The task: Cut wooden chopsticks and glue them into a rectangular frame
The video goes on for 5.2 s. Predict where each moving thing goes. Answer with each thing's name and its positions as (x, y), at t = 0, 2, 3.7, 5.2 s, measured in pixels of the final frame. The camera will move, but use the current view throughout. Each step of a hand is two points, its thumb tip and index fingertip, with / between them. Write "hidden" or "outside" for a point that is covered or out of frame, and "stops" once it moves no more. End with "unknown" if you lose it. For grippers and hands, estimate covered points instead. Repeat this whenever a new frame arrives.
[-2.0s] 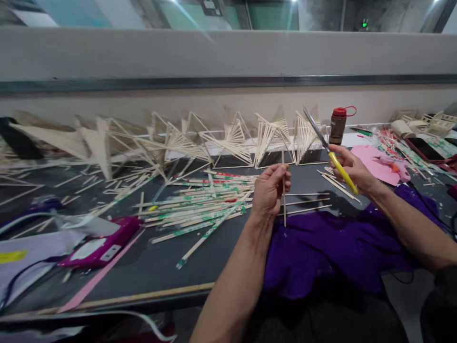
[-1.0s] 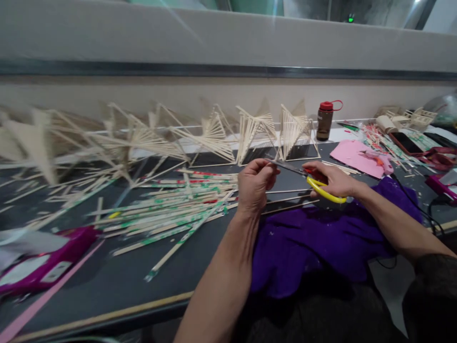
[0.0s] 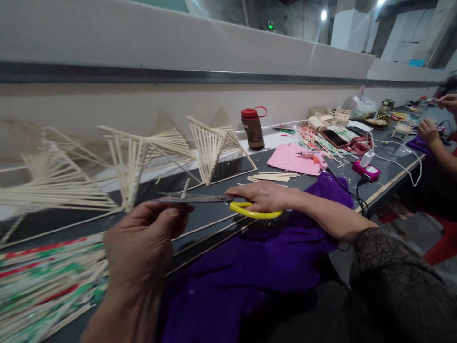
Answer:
yellow-handled scissors: (230, 201) (231, 200) (241, 203) (242, 204)
bare wooden chopstick: (181, 200) (192, 199) (197, 213) (208, 208)
left hand: (185, 210)/(181, 206) (191, 212)/(199, 211) (201, 207)/(210, 214) (216, 206)/(223, 211)
right hand: (239, 209)/(226, 202) (236, 208)/(229, 199) (245, 208)/(234, 202) (235, 225)/(220, 194)

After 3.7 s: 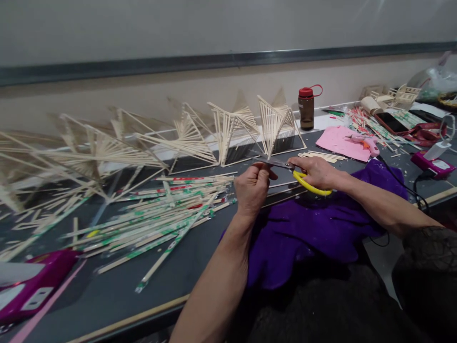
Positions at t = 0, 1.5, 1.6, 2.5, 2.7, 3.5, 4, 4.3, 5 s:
bare wooden chopstick: (265, 171) (274, 168) (275, 168) (269, 166) (271, 166) stops
left hand: (268, 167)/(273, 175) (280, 167)/(283, 174) (280, 166)/(282, 174) (271, 168)/(272, 171) (275, 167)/(277, 175) (283, 167)/(281, 176) (274, 168)/(275, 171) stops
right hand: (297, 176)/(288, 169) (290, 187)/(280, 161) (290, 188)/(280, 161) (284, 188)/(280, 160) (288, 187)/(280, 160) (307, 177)/(283, 161) (292, 185)/(282, 158) (292, 187)/(282, 159) (297, 178)/(286, 163)

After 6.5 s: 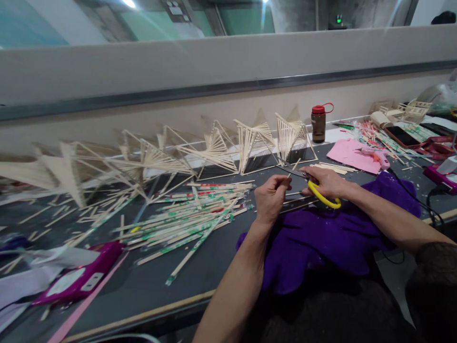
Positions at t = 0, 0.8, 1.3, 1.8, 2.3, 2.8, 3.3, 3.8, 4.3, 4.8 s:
yellow-handled scissors: (308, 180) (309, 180) (306, 185) (306, 187) (306, 187) (318, 172) (318, 173) (316, 173) (316, 174) (314, 177)
left hand: (288, 180)/(289, 181) (289, 180)/(291, 182) (290, 182)/(291, 189) (288, 184)/(291, 187) (288, 185)/(291, 186) (281, 178)/(284, 179) (281, 176)/(285, 182) (280, 176)/(284, 183) (280, 175)/(285, 183) (274, 173)/(279, 182)
right hand: (304, 193)/(299, 173) (312, 187)/(302, 178) (310, 190)/(300, 181) (309, 193)/(297, 178) (310, 193)/(296, 177) (312, 178)/(307, 160) (312, 179)/(308, 162) (312, 180)/(306, 163) stops

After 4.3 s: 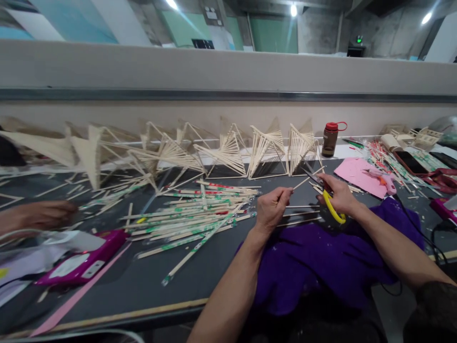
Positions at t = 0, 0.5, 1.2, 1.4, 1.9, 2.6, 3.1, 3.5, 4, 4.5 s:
yellow-handled scissors: (323, 191) (321, 194) (321, 192) (322, 192) (323, 193) (316, 201) stops
bare wooden chopstick: (299, 185) (295, 186) (293, 188) (293, 188) (297, 188) (295, 194) (295, 196) (295, 195) (295, 196) (297, 197)
left hand: (289, 189)/(292, 197) (284, 186)/(287, 194) (284, 184)/(287, 193) (285, 185)/(287, 194) (288, 191)/(292, 199) (297, 196)/(297, 197) (296, 199)/(299, 196) (297, 196)/(298, 195) (297, 195)/(300, 197) (298, 199)/(299, 210)
right hand: (320, 197)/(315, 177) (318, 199)/(313, 180) (317, 200)/(313, 181) (318, 199)/(313, 180) (318, 199)/(313, 182) (310, 209)/(305, 189) (308, 213)/(303, 192) (308, 212)/(305, 190) stops

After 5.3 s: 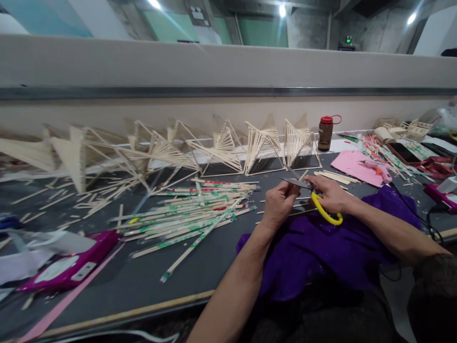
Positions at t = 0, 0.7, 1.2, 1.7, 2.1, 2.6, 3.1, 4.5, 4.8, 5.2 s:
right hand: (313, 199)/(302, 180) (308, 202)/(302, 177) (310, 201)/(301, 178) (311, 199)/(301, 179) (307, 203)/(301, 179) (307, 204)/(302, 178) (308, 204)/(301, 179) (306, 205)/(300, 181) stops

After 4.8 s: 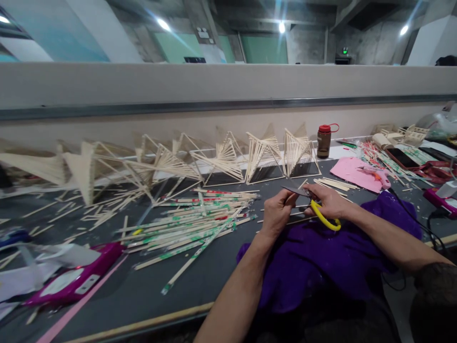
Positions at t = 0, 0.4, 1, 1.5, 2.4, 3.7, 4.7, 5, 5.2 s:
yellow-handled scissors: (311, 200) (311, 199) (311, 200) (313, 202) (311, 198) (312, 199) (321, 202) stops
bare wooden chopstick: (293, 193) (294, 194) (293, 195) (295, 196) (292, 194) (294, 194) (255, 186) (293, 193) (300, 195)
left hand: (296, 195)/(297, 199) (296, 195)/(296, 200) (296, 196)/(299, 201) (299, 196)/(299, 206) (294, 196)/(294, 199) (296, 196)/(297, 202) (264, 182)/(264, 186) (293, 197)/(295, 195) (297, 200)/(300, 198)
right hand: (306, 213)/(301, 188) (305, 214)/(301, 188) (307, 213)/(300, 188) (307, 215)/(299, 189) (306, 212)/(302, 189) (310, 209)/(301, 191) (320, 209)/(316, 188) (326, 209)/(316, 183) (319, 194)/(314, 183)

